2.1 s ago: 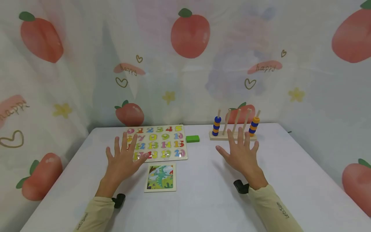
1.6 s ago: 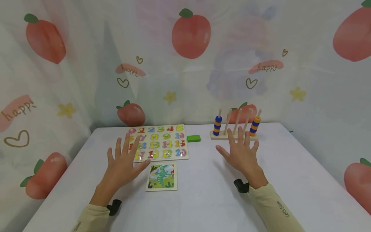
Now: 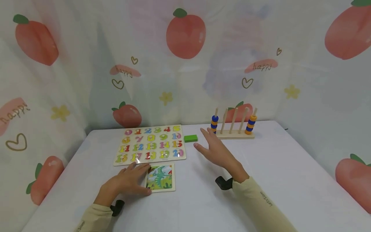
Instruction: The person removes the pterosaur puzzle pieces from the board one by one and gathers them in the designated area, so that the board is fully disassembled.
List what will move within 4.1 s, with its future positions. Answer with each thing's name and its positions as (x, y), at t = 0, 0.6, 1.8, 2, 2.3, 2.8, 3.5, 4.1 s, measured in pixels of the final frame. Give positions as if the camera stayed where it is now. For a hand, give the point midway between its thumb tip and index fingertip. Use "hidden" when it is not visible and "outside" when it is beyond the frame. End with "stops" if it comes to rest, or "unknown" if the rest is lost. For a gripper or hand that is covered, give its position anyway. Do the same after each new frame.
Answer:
right hand: (204, 137) (178, 144) (156, 172) (156, 172) (156, 172) (156, 172) (156, 169) (158, 165)

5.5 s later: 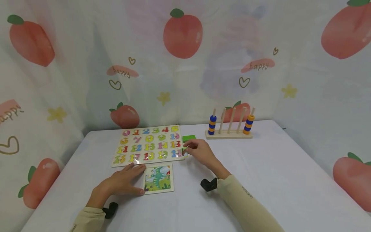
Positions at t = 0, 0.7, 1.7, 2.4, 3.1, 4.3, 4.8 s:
puzzle corner piece with dark green leaves: (184, 151) (205, 145) (230, 144) (241, 142) stops
right hand: (192, 148) (212, 141) (236, 139) (248, 139) (249, 141) (224, 134) (208, 137)

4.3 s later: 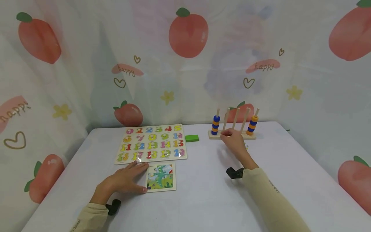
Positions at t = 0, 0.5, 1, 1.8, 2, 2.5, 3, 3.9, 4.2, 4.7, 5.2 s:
puzzle piece with teal pterosaur pattern: (161, 169) (161, 169) (161, 169) (161, 169) (161, 169) (161, 169) (159, 169) (159, 167) (160, 166) (169, 163) (182, 158)
right hand: (227, 134) (211, 137) (193, 144) (169, 161) (165, 166) (162, 171) (162, 172) (166, 165) (168, 163) (178, 160) (190, 155)

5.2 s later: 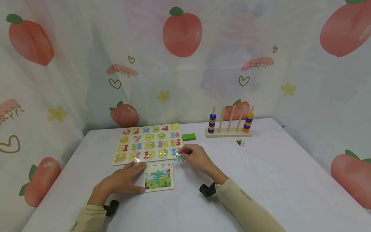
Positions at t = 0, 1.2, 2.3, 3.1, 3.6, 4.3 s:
puzzle piece with teal pterosaur pattern: (180, 157) (212, 143) (245, 138) (248, 141) stops
right hand: (187, 154) (220, 138) (255, 133) (258, 137) stops

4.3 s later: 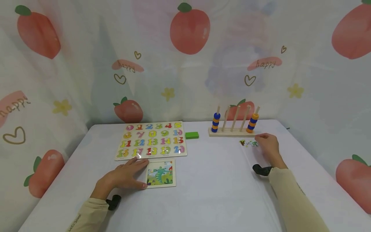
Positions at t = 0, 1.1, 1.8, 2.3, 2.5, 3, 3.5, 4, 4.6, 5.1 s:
right hand: (262, 137) (225, 132) (202, 139) (185, 148) (181, 151) (174, 162) (172, 168) (172, 170) (172, 168) (172, 165)

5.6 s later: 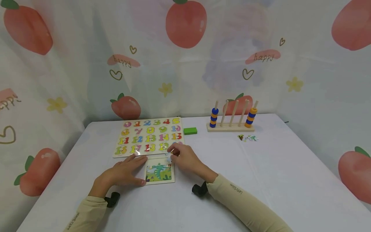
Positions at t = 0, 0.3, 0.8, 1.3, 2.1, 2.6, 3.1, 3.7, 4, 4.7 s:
pale blue puzzle corner piece with red detail: (169, 159) (177, 154) (189, 148) (203, 143) (227, 140) (246, 136) (259, 135) (262, 137) stops
right hand: (177, 154) (184, 149) (196, 144) (212, 139) (234, 136) (254, 133) (269, 132) (273, 135) stops

